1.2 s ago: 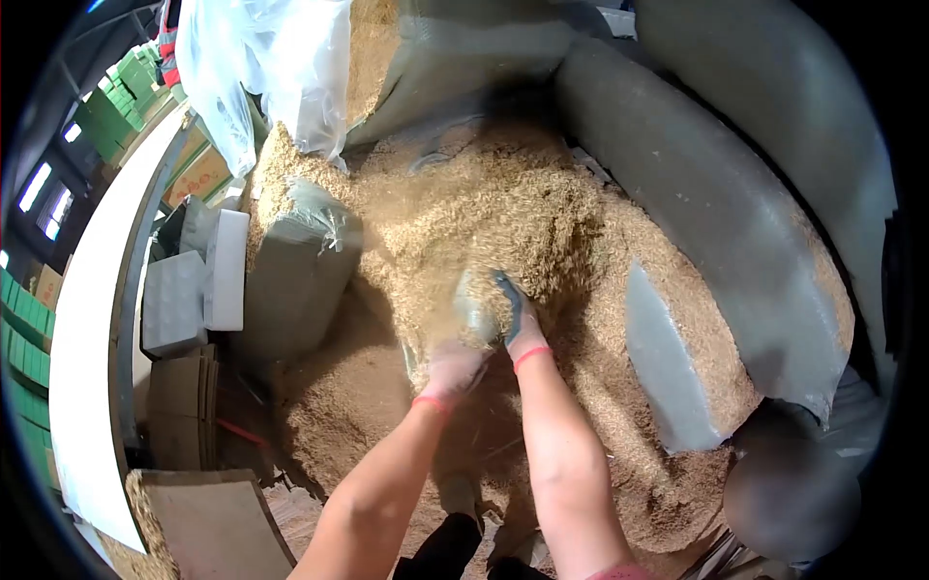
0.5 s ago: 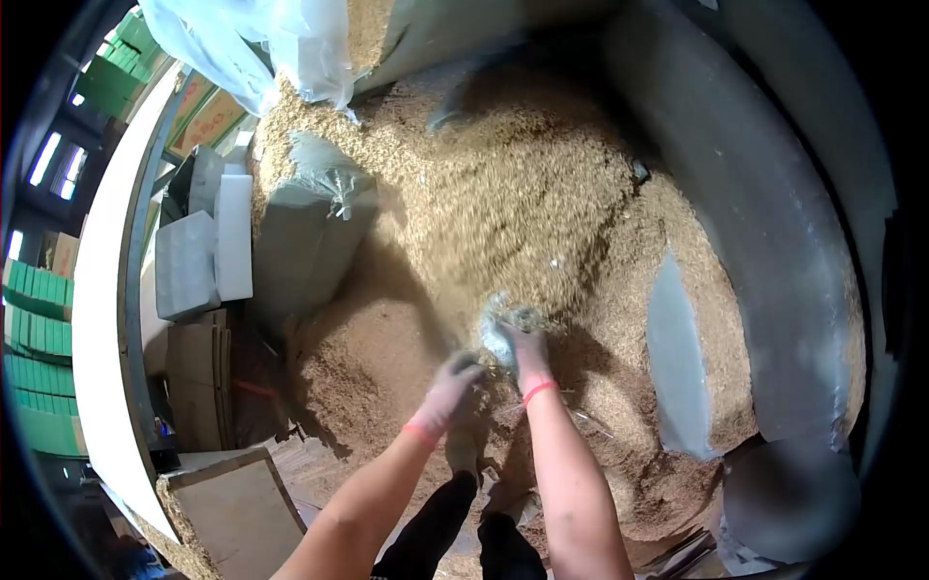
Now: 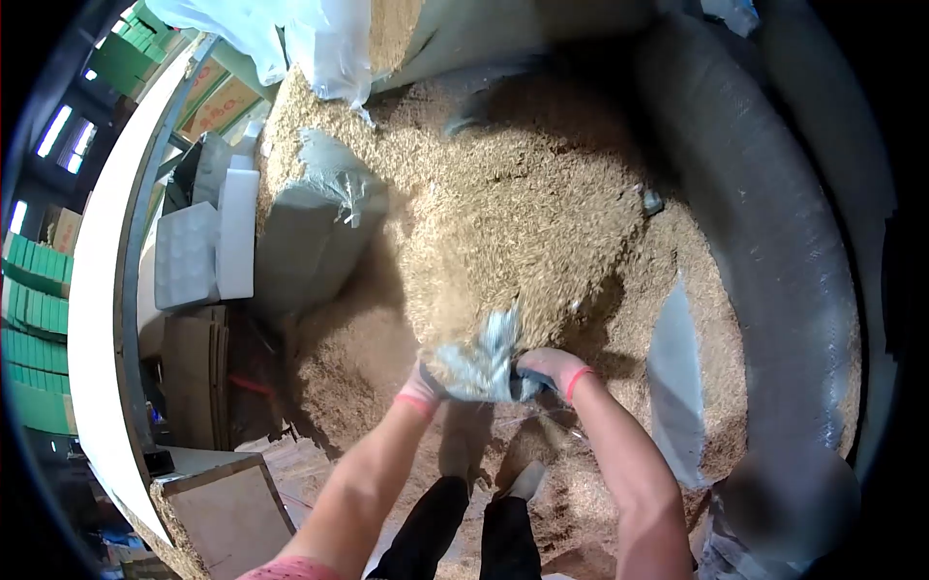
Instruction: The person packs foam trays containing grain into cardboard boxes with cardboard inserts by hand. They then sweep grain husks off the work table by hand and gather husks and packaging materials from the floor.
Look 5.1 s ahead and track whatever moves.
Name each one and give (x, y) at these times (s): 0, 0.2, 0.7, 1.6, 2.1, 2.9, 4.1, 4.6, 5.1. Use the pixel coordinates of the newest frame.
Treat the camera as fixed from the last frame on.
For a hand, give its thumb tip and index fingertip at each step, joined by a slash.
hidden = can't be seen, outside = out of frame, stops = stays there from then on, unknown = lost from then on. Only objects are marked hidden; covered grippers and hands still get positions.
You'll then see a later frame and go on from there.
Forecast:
grey-green woven sack of husks: (478, 362) (479, 377) (492, 386) (475, 389) (507, 425) hidden hidden hidden hidden
left hand: (459, 347)/(474, 332) (443, 344)/(454, 327) (450, 392)/(454, 369) (439, 406)/(444, 403) (428, 579)/(419, 544) unknown
right hand: (513, 372)/(510, 380) (504, 373)/(492, 377) (533, 374)/(522, 362) (499, 389)/(491, 383) (583, 465)/(596, 431) unknown

